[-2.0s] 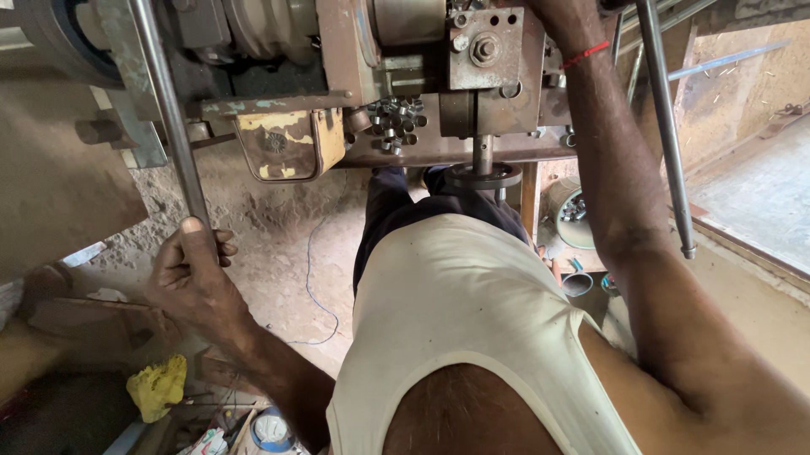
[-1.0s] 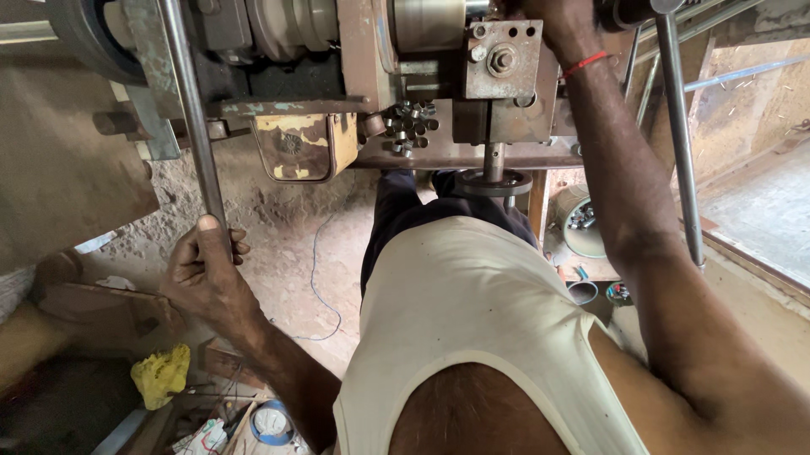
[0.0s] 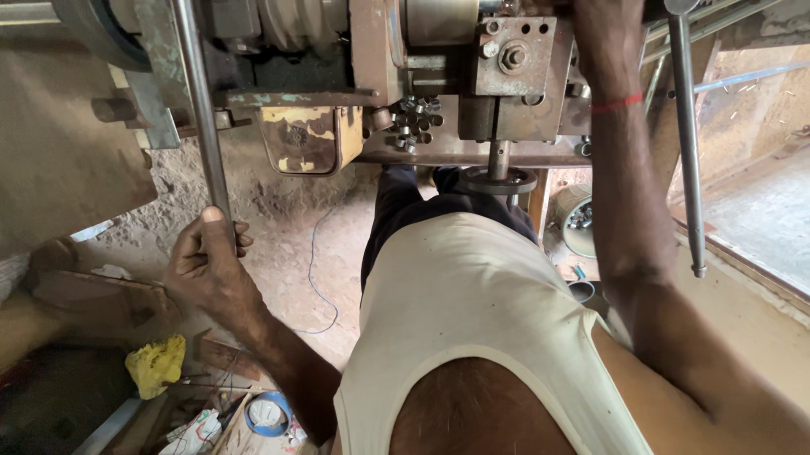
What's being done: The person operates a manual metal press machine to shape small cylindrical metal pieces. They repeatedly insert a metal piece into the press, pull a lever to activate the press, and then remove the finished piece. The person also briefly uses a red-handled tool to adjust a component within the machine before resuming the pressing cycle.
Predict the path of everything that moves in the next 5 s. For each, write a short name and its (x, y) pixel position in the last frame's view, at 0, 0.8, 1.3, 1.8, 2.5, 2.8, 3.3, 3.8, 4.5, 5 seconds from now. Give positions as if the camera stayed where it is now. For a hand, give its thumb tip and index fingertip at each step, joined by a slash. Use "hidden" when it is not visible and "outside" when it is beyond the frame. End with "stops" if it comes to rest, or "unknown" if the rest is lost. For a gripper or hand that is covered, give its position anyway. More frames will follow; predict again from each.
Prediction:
long steel lever with ball end: (201, 101) (194, 96) (194, 78) (204, 77) (224, 119) stops
small shiny metal ring: (507, 37) (535, 106) (556, 129) (544, 140) (463, 186) (447, 178) (438, 175) (441, 180) stops
left hand: (210, 213)/(228, 217) (203, 210)/(229, 223) (204, 211)/(225, 220) (217, 209)/(210, 204) (452, 205)/(445, 189) (444, 202)/(441, 189) (439, 197)/(432, 185) (443, 204)/(438, 187) (418, 199)/(424, 180) (420, 190)/(425, 161)

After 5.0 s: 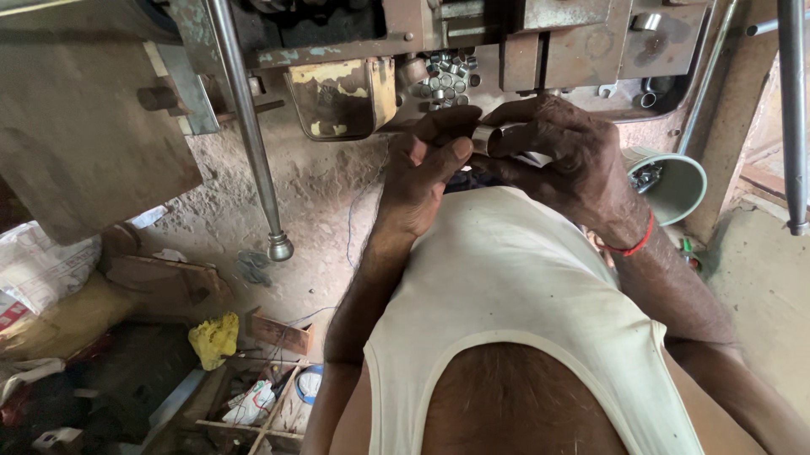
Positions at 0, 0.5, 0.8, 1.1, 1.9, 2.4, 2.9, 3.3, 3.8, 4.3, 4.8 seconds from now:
small shiny metal ring: (486, 140) (483, 139) (478, 142) (479, 144) (496, 144) (509, 140) (521, 144) (547, 140) (463, 163) (435, 180) (459, 152)
left hand: (465, 149)/(469, 117) (472, 152)/(466, 115) (470, 155)/(462, 114) (470, 159)/(461, 114) (500, 166)/(453, 115) (511, 162)/(504, 137) (526, 166)/(519, 143) (541, 154)/(537, 114) (477, 175)/(469, 148) (431, 189)/(428, 162) (455, 164)/(451, 132)
right hand: (492, 170)/(498, 146) (487, 177)/(485, 148) (490, 169)/(491, 153) (491, 166)/(491, 154) (516, 146)/(503, 124) (525, 144)/(515, 123) (531, 148)/(522, 135) (592, 151)/(566, 147) (592, 65)/(595, 60) (580, 43)/(585, 41) (601, 100)/(605, 97)

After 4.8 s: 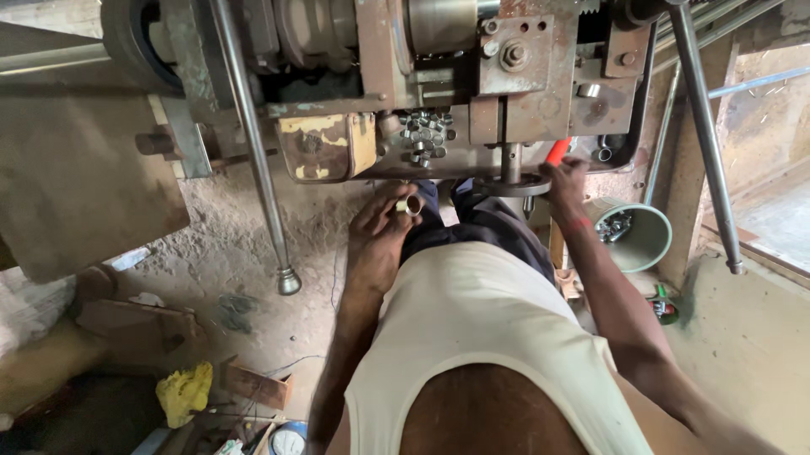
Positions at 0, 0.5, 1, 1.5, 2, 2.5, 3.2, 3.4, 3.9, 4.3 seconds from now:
small shiny metal ring: (410, 205) (456, 182) (443, 195) (448, 200) (447, 199) (453, 198) (430, 182) (427, 181) (426, 173) (431, 186)
red plastic tool handle: (557, 153) (579, 213) (507, 199) (510, 202) (507, 202) (475, 204) (465, 202) (459, 201) (467, 208) (493, 197)
left hand: (406, 215)/(403, 188) (440, 198)/(453, 163) (438, 209)/(439, 175) (448, 221)/(445, 188) (449, 216)/(445, 181) (464, 226)/(437, 165) (427, 201)/(425, 148) (430, 195)/(413, 141) (419, 194)/(420, 149) (437, 193)/(396, 148)
right hand: (545, 160)/(549, 157) (591, 240)/(601, 213) (515, 226)/(527, 201) (523, 222)/(526, 205) (525, 222)/(524, 202) (472, 229)/(476, 191) (459, 228)/(460, 184) (469, 226)/(460, 181) (470, 232)/(472, 189) (493, 221)/(502, 193)

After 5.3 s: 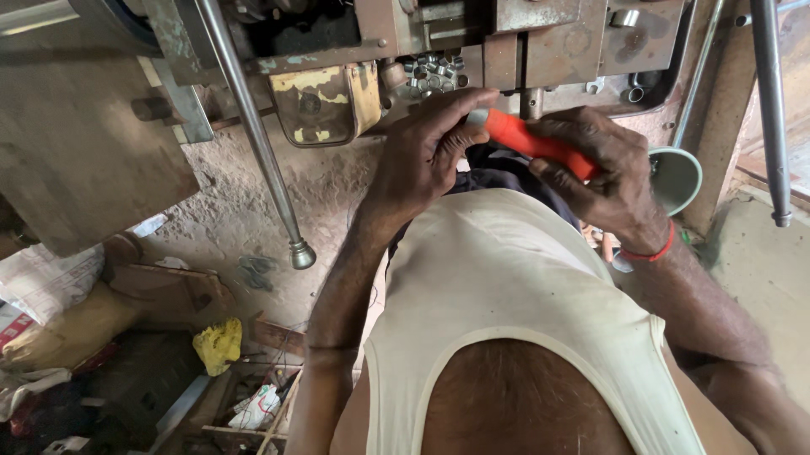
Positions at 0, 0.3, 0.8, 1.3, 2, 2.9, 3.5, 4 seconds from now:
small shiny metal ring: (477, 119) (478, 124) (476, 130) (474, 122) (478, 147) (438, 143) hidden hidden
red plastic tool handle: (540, 144) (534, 149) (532, 153) (528, 146) (527, 154) (631, 147) hidden hidden
left hand: (481, 131)/(490, 93) (483, 132)/(493, 98) (469, 137)/(486, 103) (474, 132)/(487, 105) (489, 173)/(487, 132) (445, 142)/(441, 128) (327, 170)/(379, 144) (231, 223)/(247, 183)
right hand: (528, 166)/(536, 127) (516, 171)/(530, 131) (515, 176)/(527, 135) (513, 168)/(522, 132) (515, 174)/(522, 130) (628, 131)/(619, 140) (697, 113)/(635, 110) (627, 35)/(637, 3)

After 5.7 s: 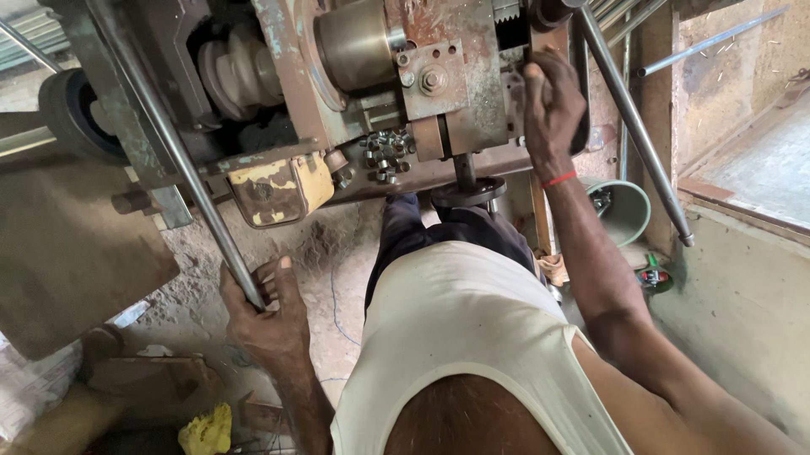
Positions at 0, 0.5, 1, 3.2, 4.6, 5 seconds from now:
long steel lever with ball end: (177, 154) (180, 154) (183, 156) (240, 177) hidden hidden
left hand: (286, 263)/(230, 255) (283, 261)/(237, 257) (278, 260)/(239, 260) (271, 212)/(232, 198) (780, 142)/(757, 82) outside
right hand: (531, 68)/(536, 50) outside outside (647, 89)/(663, 88) (544, 127)/(569, 104) (527, 100)/(558, 75)

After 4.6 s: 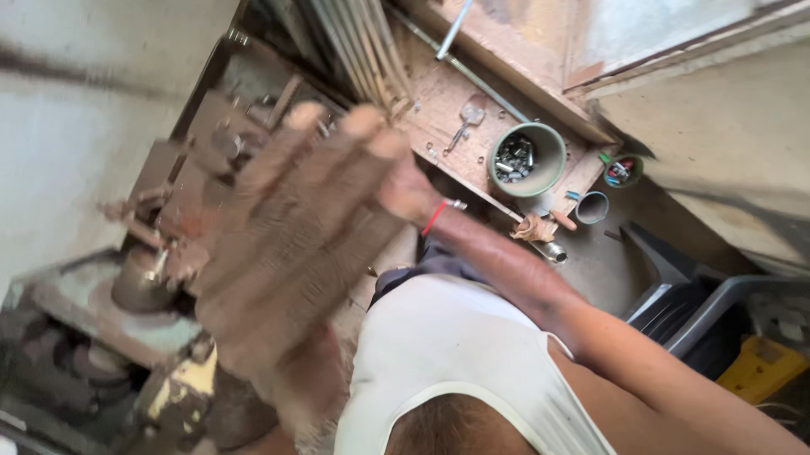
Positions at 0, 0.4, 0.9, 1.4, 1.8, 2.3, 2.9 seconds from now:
long steel lever with ball end: hidden hidden hidden hidden outside (26, 450) outside
dark steel feed lever: (323, 155) (323, 155) (323, 155) (298, 162) (324, 138) (367, 66) (342, 106)
left hand: (356, 326)/(331, 253) (472, 70)/(476, 47) (410, 90)/(453, 99) (180, 333)/(187, 305) (173, 422)/(154, 409) outside outside
right hand: (367, 197)/(369, 163) (341, 184)/(346, 143) (331, 173)/(334, 136) (337, 179)/(367, 176) (366, 150)/(388, 144) (435, 98)/(466, 91) (430, 131)/(449, 125)

